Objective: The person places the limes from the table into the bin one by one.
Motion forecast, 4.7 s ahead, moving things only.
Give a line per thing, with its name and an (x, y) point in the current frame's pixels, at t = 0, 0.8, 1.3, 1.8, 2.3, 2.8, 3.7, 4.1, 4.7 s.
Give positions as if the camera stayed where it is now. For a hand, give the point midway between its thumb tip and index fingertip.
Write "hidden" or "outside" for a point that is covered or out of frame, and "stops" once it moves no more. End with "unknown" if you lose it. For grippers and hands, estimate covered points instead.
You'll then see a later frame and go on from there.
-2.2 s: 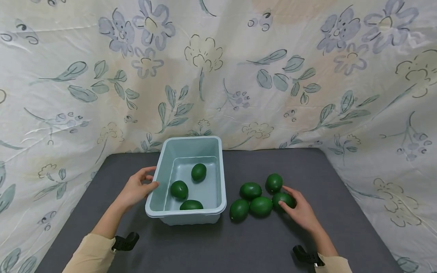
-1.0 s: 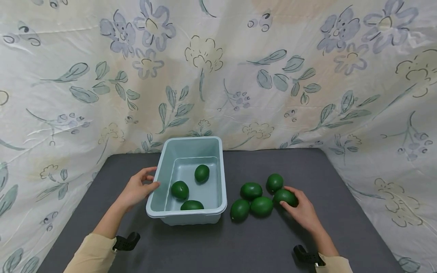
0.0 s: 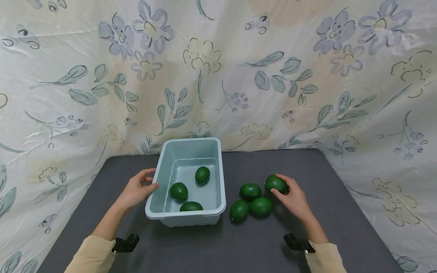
green lime: (277, 184) (265, 173) (257, 165) (246, 156) (232, 152) (219, 152) (198, 158) (196, 161) (196, 167)
right hand: (276, 183) (264, 170) (256, 162) (246, 153) (231, 149) (217, 150) (196, 156) (193, 157) (202, 156)

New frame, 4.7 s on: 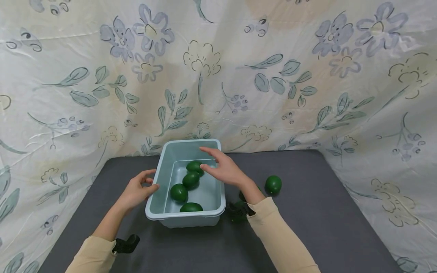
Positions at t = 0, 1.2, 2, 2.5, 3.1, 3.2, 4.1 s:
right hand: (202, 157) (246, 168) (258, 191) (262, 200) (261, 207) stops

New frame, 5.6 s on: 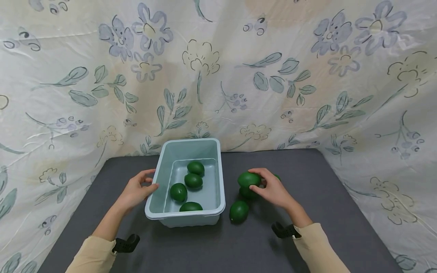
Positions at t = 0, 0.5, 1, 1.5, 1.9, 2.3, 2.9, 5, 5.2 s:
green lime: (249, 180) (246, 170) (240, 161) (231, 157) (220, 156) (210, 157) (198, 162) (208, 187) (208, 187)
right hand: (250, 180) (247, 169) (242, 160) (232, 155) (221, 154) (211, 156) (199, 160) (236, 161) (246, 160)

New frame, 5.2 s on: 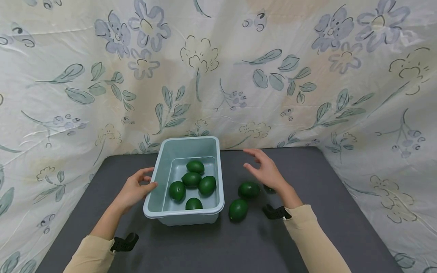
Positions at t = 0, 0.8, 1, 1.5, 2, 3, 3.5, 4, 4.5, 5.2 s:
green lime: (269, 188) (269, 188) (269, 188) (269, 188) (270, 181) (266, 170) (258, 164) (248, 161) (235, 156) (219, 150)
right hand: (246, 159) (269, 166) (270, 170) (271, 176) (271, 178) (264, 167) (256, 161) (246, 159) (232, 155) (215, 149)

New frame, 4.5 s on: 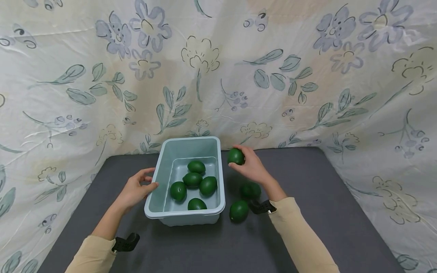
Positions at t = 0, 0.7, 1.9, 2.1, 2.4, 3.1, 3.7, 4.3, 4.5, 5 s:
green lime: (236, 157) (220, 151) (193, 160) (190, 162) (189, 164) (196, 196) stops
right hand: (233, 155) (216, 150) (188, 159) (185, 161) (183, 163) (191, 157) (213, 155) (234, 162) (237, 166) (243, 177)

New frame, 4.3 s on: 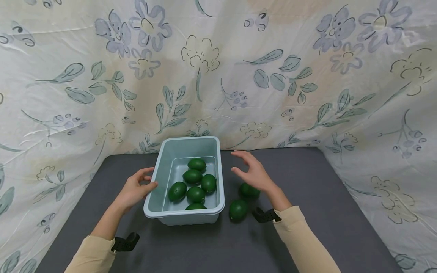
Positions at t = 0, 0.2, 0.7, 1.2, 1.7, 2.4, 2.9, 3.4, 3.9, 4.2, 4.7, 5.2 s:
green lime: (249, 191) (249, 191) (249, 191) (251, 191) (250, 190) (251, 189) (248, 181) (245, 173) (242, 165) (238, 158) (231, 154) (218, 152)
right hand: (233, 162) (237, 166) (243, 177) (247, 185) (247, 188) (247, 185) (244, 178) (241, 171) (237, 162) (232, 155) (225, 150) (213, 149)

